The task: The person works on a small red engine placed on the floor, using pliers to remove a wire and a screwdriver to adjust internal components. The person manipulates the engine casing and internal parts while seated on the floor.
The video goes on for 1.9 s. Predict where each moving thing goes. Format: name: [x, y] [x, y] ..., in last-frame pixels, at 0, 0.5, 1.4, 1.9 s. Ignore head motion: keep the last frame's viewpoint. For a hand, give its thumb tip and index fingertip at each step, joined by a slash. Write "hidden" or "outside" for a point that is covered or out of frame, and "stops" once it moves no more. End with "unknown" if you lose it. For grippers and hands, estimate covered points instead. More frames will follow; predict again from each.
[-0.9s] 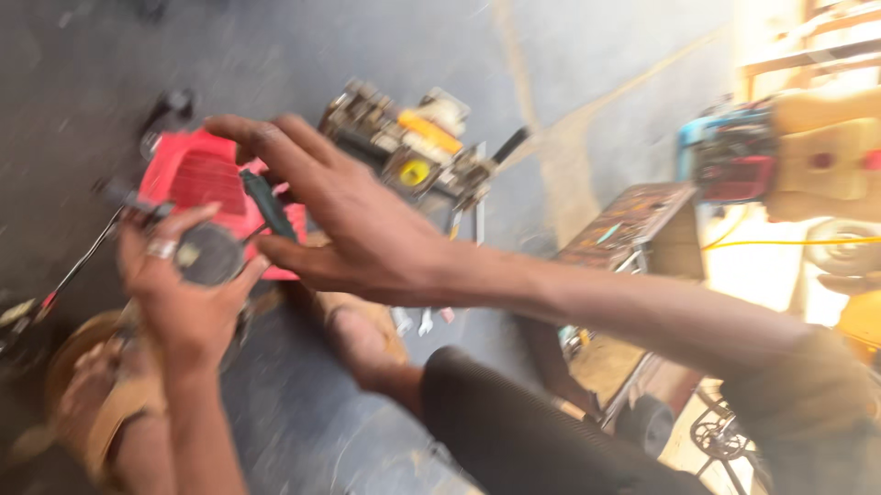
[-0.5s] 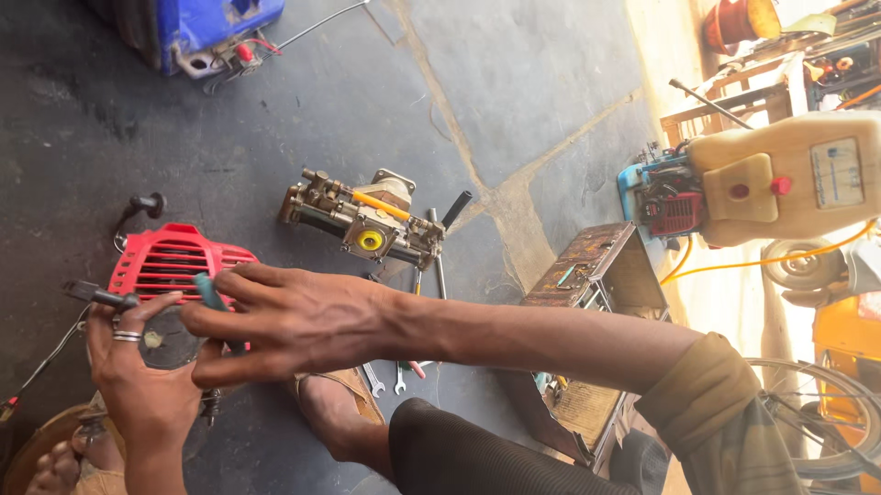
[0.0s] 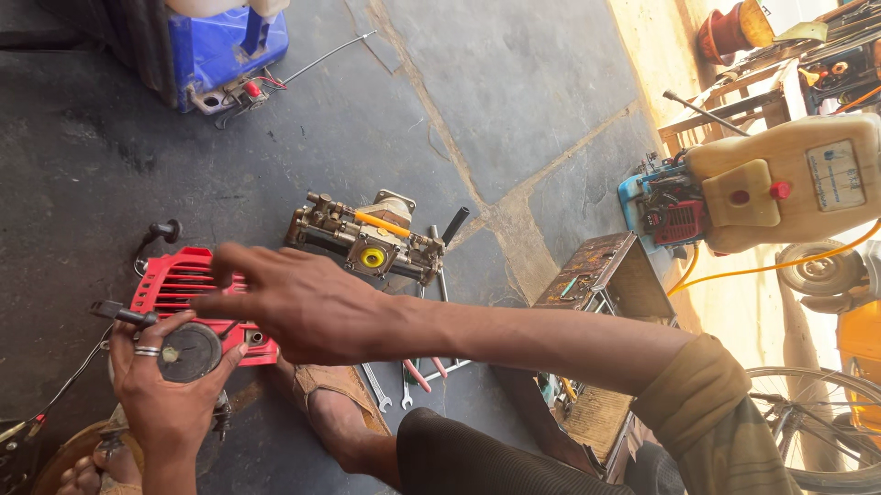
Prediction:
green-handled screwdriver: [240, 311] [250, 290] [220, 283] [219, 289]
left hand: [242, 351]/[189, 317] [245, 345]/[192, 309] [225, 344]/[176, 317] [209, 347]/[165, 314]
right hand: [261, 339]/[209, 308] [224, 326]/[242, 266] [233, 337]/[188, 324] [220, 320]/[175, 244]

